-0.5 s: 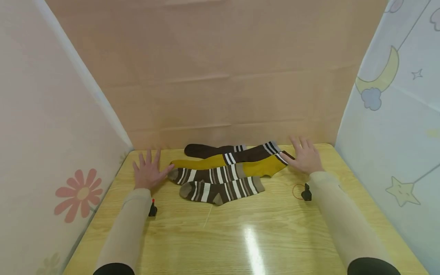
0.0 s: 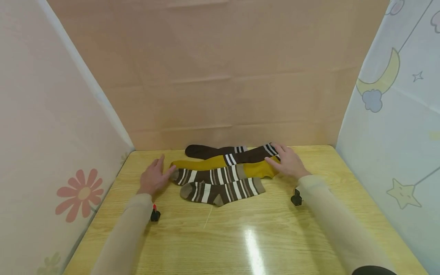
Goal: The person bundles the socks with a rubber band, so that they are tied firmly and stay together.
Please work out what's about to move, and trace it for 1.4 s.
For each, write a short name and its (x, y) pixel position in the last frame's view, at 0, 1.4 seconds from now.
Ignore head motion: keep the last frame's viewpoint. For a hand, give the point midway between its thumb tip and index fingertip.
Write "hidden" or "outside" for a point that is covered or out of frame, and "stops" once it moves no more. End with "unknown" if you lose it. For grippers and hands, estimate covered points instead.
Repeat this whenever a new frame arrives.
left hand: (170, 162) (173, 174)
right hand: (273, 152) (245, 172)

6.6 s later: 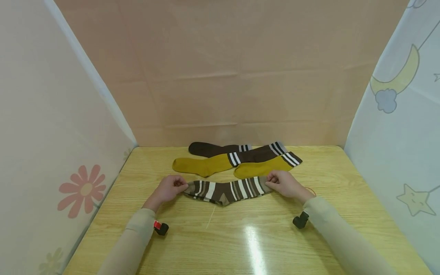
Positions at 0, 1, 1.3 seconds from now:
left hand: (189, 188) (198, 178) (214, 178)
right hand: (271, 184) (279, 178) (285, 174)

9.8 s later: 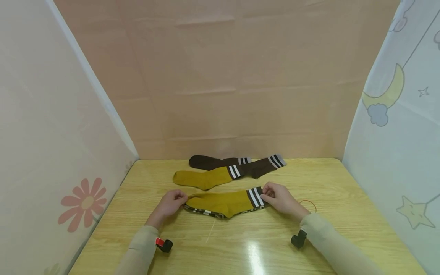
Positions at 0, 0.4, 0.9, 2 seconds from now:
left hand: (189, 201) (189, 202) (189, 202) (184, 190)
right hand: (267, 197) (267, 198) (267, 198) (260, 186)

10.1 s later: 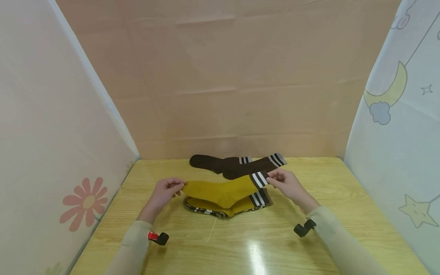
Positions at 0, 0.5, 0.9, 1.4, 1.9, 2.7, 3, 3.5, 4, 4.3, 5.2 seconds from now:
mustard sock with striped cuff: (226, 193) (227, 197) (228, 199) stops
left hand: (186, 185) (187, 189) (188, 192) (190, 196) (191, 198) (191, 200) (191, 201) (191, 200) (192, 189) (201, 182) (226, 178)
right hand: (272, 180) (273, 187) (274, 191) (275, 195) (275, 198) (274, 199) (274, 199) (274, 199) (275, 192) (278, 183) (285, 162)

